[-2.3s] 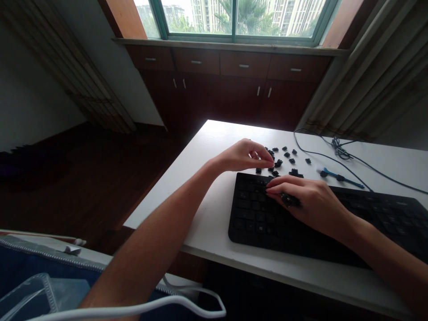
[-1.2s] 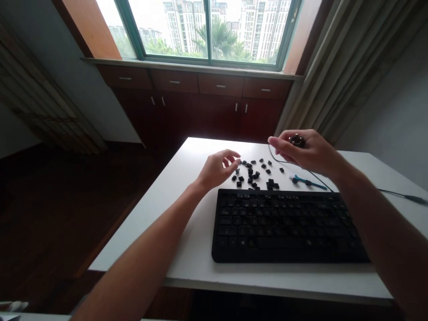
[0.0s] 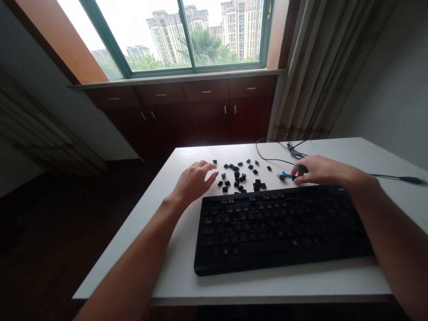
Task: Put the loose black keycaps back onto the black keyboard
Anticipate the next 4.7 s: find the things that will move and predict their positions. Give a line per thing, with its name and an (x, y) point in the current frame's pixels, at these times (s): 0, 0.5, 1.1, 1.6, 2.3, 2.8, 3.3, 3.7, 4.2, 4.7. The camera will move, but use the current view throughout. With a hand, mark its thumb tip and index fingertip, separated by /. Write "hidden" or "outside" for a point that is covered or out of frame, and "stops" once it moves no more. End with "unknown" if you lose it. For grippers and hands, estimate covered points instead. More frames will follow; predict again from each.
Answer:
black screwdriver with metal end: (301, 170) (279, 159) (255, 165) (278, 170) (269, 175) (264, 174) (420, 204) (422, 240) (422, 246) (419, 245)
black keycap: hidden hidden hidden (253, 160) (241, 170) (250, 176) (368, 195) (377, 214) (379, 219) (379, 218)
left hand: (219, 172)/(218, 170) (227, 176)/(225, 176) (221, 172)/(220, 172) (226, 177)/(224, 170) (243, 178)/(245, 166) (245, 186)/(253, 176) (262, 211)/(277, 208) (261, 215)/(277, 213) stops
right hand: (297, 182)/(293, 177) (269, 165)/(270, 165) (249, 171)/(251, 169) (253, 157)/(254, 165) (245, 170)/(246, 175) (248, 180)/(249, 174) (374, 202)/(367, 196) (393, 229)/(377, 214) (398, 235)/(382, 223) (395, 234)/(384, 224)

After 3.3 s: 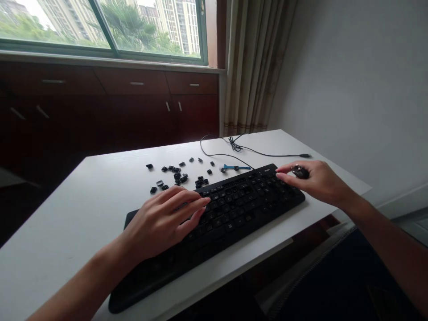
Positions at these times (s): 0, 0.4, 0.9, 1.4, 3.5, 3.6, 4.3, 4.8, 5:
black screwdriver with metal end: (300, 172) (306, 195) (307, 200) (305, 199) (310, 184) (322, 175) (307, 168) (238, 160) (212, 162)
black keycap: (276, 173) (285, 185) (287, 188) (286, 188) (285, 183) hidden hidden hidden hidden
right hand: (279, 177)/(277, 174) (294, 193)/(286, 185) (297, 196)/(289, 190) (295, 196)/(290, 191) (297, 189)/(293, 186) (302, 175)/(306, 180) (297, 151)/(314, 171) (227, 163)/(229, 163) (202, 166)/(203, 165)

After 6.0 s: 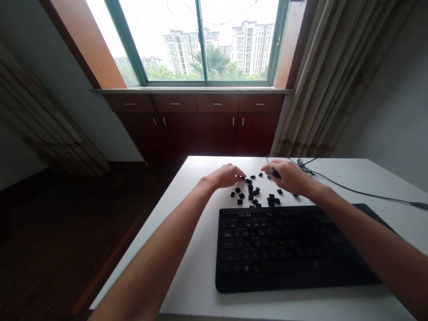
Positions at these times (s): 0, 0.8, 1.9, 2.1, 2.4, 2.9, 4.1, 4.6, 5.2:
black screwdriver with metal end: (274, 172) (290, 193) (286, 197) (286, 193) (289, 191) (293, 188) (291, 193) (289, 196) (342, 240)
black keycap: (242, 178) (256, 179) (262, 188) (267, 188) (271, 186) (272, 183) (272, 189) (268, 190) (305, 230)
left hand: (242, 180)/(249, 179) (253, 176)/(260, 177) (261, 181)/(263, 182) (265, 182)/(266, 185) (272, 192)/(272, 184) (264, 182)/(265, 179) (263, 184)/(267, 182) (265, 188)/(266, 184) (271, 198)/(276, 195)
right hand: (270, 175)/(261, 172) (274, 190)/(266, 174) (270, 193)/(261, 181) (271, 192)/(264, 183) (273, 189)/(270, 184) (273, 189)/(268, 179) (271, 198)/(271, 187) (271, 197)/(265, 186) (318, 240)/(310, 234)

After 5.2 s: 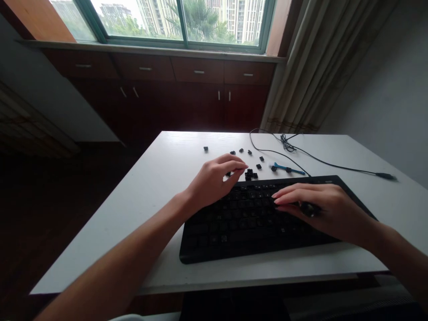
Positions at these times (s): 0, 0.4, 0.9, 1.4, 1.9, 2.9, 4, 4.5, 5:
black screwdriver with metal end: (308, 209) (307, 225) (321, 207) (302, 224) (340, 196) (296, 207) (286, 184) (281, 189) (284, 186)
black keycap: (274, 202) (273, 211) (284, 196) (271, 208) hidden hidden hidden hidden hidden
left hand: (244, 171)/(250, 169) (240, 177)/(251, 176) (239, 176)/(249, 176) (238, 176)/(248, 175) (239, 176)/(247, 175) (245, 168)/(247, 166) (247, 170)/(246, 167) (254, 172)/(250, 169) (254, 174)/(256, 172)
right hand: (286, 210)/(278, 205) (290, 222)/(275, 217) (296, 205)/(287, 199) (289, 221)/(273, 217) (297, 191)/(310, 212) (284, 200)/(270, 187) (276, 181)/(261, 170) (262, 188)/(256, 174) (263, 185)/(259, 173)

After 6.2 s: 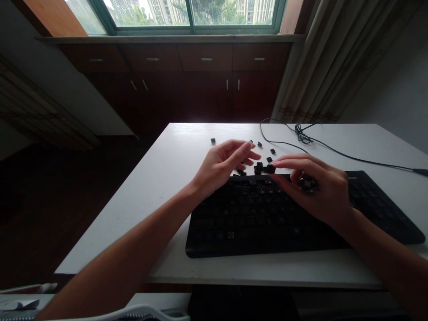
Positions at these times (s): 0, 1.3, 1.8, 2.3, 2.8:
black screwdriver with metal end: (307, 183) (297, 180) (292, 178) (280, 178) (300, 230)
black keycap: (270, 169) (264, 173) (265, 173) (252, 172) (274, 205)
left hand: (250, 145)/(255, 148) (224, 134)/(230, 135) (240, 140)/(244, 145) (250, 178)/(253, 169) (198, 174)/(200, 168)
right hand: (277, 179)/(274, 168) (271, 182)/(268, 173) (271, 179)/(269, 171) (258, 180)/(252, 171) (297, 223)/(274, 202)

